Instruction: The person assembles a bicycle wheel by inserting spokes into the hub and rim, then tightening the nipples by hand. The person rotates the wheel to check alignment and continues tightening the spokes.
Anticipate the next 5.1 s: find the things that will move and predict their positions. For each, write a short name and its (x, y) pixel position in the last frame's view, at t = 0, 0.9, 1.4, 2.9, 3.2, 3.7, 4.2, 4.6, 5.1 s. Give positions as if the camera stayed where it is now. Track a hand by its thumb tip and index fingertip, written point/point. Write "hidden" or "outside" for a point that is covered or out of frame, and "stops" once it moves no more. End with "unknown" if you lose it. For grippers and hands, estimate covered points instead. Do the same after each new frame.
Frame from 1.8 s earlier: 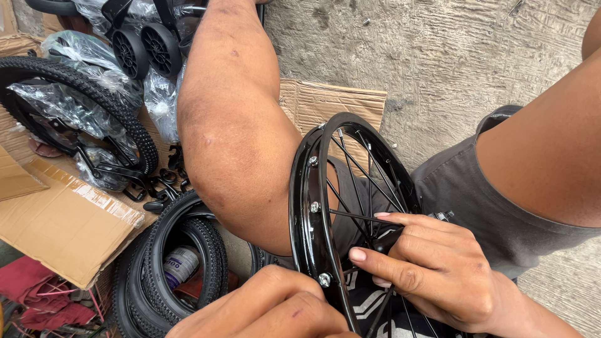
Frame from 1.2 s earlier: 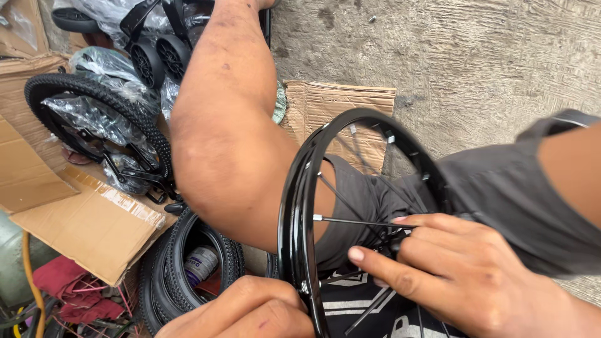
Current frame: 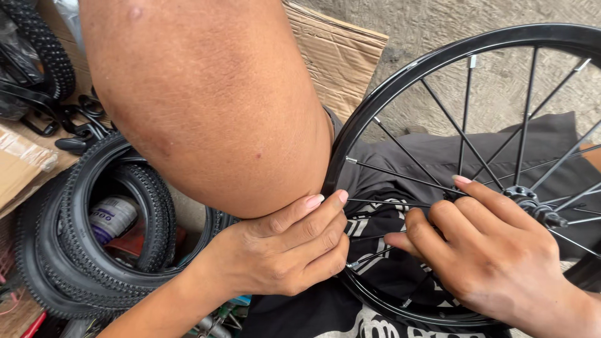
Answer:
black spoked bicycle wheel: (502, 199) (494, 205) (487, 201) (472, 202) (472, 201) (467, 201) (465, 202) (470, 199) (470, 199)
left hand: (335, 245)/(333, 234) (328, 251)/(326, 236) (321, 273)/(326, 224) (325, 246)/(319, 231) (326, 240)/(322, 229) (323, 247)/(312, 229) (323, 243)/(316, 239) (323, 244)/(316, 232) (330, 238)/(324, 229)
right hand: (391, 246)/(413, 218) (377, 238)/(409, 228) (372, 235)/(402, 224) (361, 240)/(395, 229) (361, 234)/(397, 228) (356, 233)/(395, 233) (355, 238)/(391, 233) (360, 237)/(395, 231) (377, 238)/(371, 214)

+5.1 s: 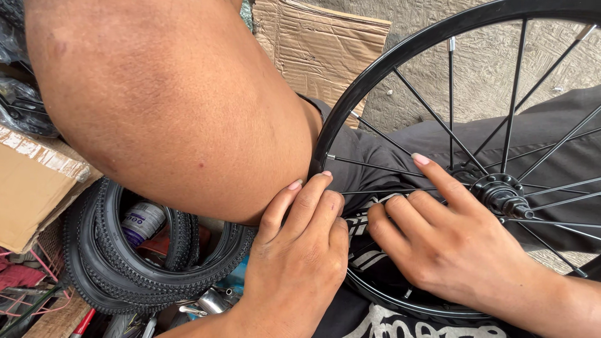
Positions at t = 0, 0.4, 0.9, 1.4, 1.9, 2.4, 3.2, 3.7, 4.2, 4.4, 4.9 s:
black spoked bicycle wheel: (487, 190) (483, 189) (482, 190) (482, 192) (481, 192) (471, 188) (455, 191) stops
left hand: (339, 235)/(333, 226) (335, 241)/(324, 226) (332, 242)/(325, 224) (331, 242)/(324, 224) (329, 242)/(324, 220) (331, 233)/(326, 228) (313, 230)/(306, 226) (309, 228)/(300, 232) (314, 226)/(304, 233) (318, 231)/(308, 234) (318, 228)/(309, 231)
right hand: (389, 234)/(382, 209) (392, 240)/(372, 213) (390, 240)/(369, 213) (389, 243)/(366, 218) (389, 245)/(368, 217) (379, 249)/(363, 214) (362, 251)/(356, 218) (358, 251)/(350, 216) outside outside outside

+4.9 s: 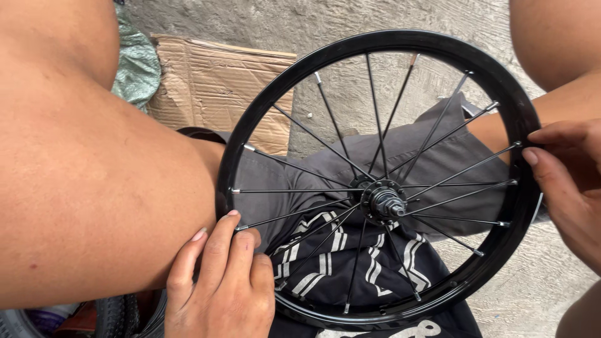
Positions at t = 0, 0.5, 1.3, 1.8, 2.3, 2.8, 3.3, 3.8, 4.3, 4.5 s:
black spoked bicycle wheel: (378, 193) (389, 188) (389, 191) (394, 189) (404, 180) (408, 175) (409, 174) (411, 175) stops
left hand: (259, 258)/(253, 263) (276, 258)/(266, 258) (275, 263)/(266, 256) (264, 287)/(267, 251) (278, 266)/(266, 249) (289, 259)/(281, 252) (315, 274)/(298, 260) (312, 268)/(298, 257) (305, 263)/(272, 218) (305, 260)/(269, 217)

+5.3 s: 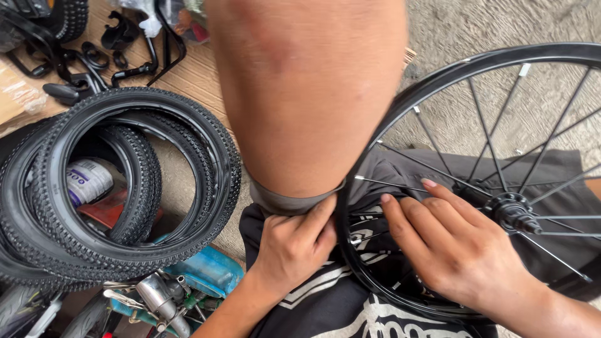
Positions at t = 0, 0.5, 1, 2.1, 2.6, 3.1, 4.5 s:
black spoked bicycle wheel: (498, 207) (493, 208) (495, 206) (475, 213) (491, 209) (488, 210) (471, 215)
left hand: (328, 218)/(334, 189) (319, 211)/(325, 196) (320, 214)/(327, 195) (309, 235)/(310, 223) (324, 236)/(324, 227) (318, 232)/(321, 223) (305, 230)/(303, 216)
right hand: (409, 230)/(389, 194) (406, 236)/(384, 197) (410, 235)/(385, 197) (380, 241)/(371, 204) (401, 237)/(380, 198) (400, 240)/(378, 199) (381, 246)/(369, 205)

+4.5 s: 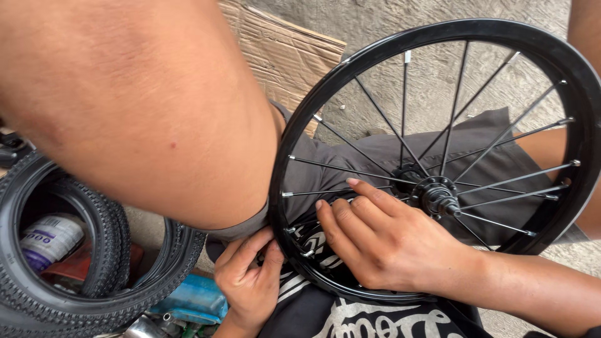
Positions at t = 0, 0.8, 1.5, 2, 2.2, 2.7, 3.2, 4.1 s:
black spoked bicycle wheel: (428, 190) (444, 182) (450, 181) (447, 180) (447, 181) (447, 182) (449, 183) (438, 181)
left hand: (279, 239)/(273, 226) (297, 232)/(291, 219) (304, 227)/(298, 214) (302, 226)/(297, 214) (301, 226)/(296, 215) (301, 229)/(295, 218) (300, 231)/(295, 219) (302, 247)/(301, 210)
right hand: (348, 240)/(326, 203) (368, 235)/(337, 202) (379, 226)/(347, 192) (374, 227)/(343, 193) (374, 227)/(343, 193) (374, 230)/(339, 198) (377, 234)/(340, 197) (368, 231)/(337, 197)

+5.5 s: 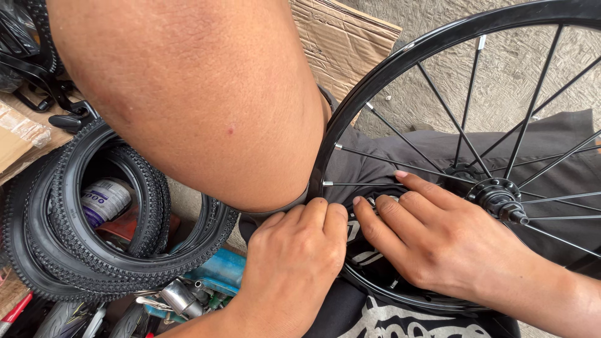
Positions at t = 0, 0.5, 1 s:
black spoked bicycle wheel: (484, 191) (490, 191) (501, 187)
left hand: (323, 239)/(327, 231) (323, 242)/(327, 215) (330, 236)/(325, 209)
right hand: (394, 239)/(363, 200) (397, 239)/(365, 196) (417, 229)/(378, 191)

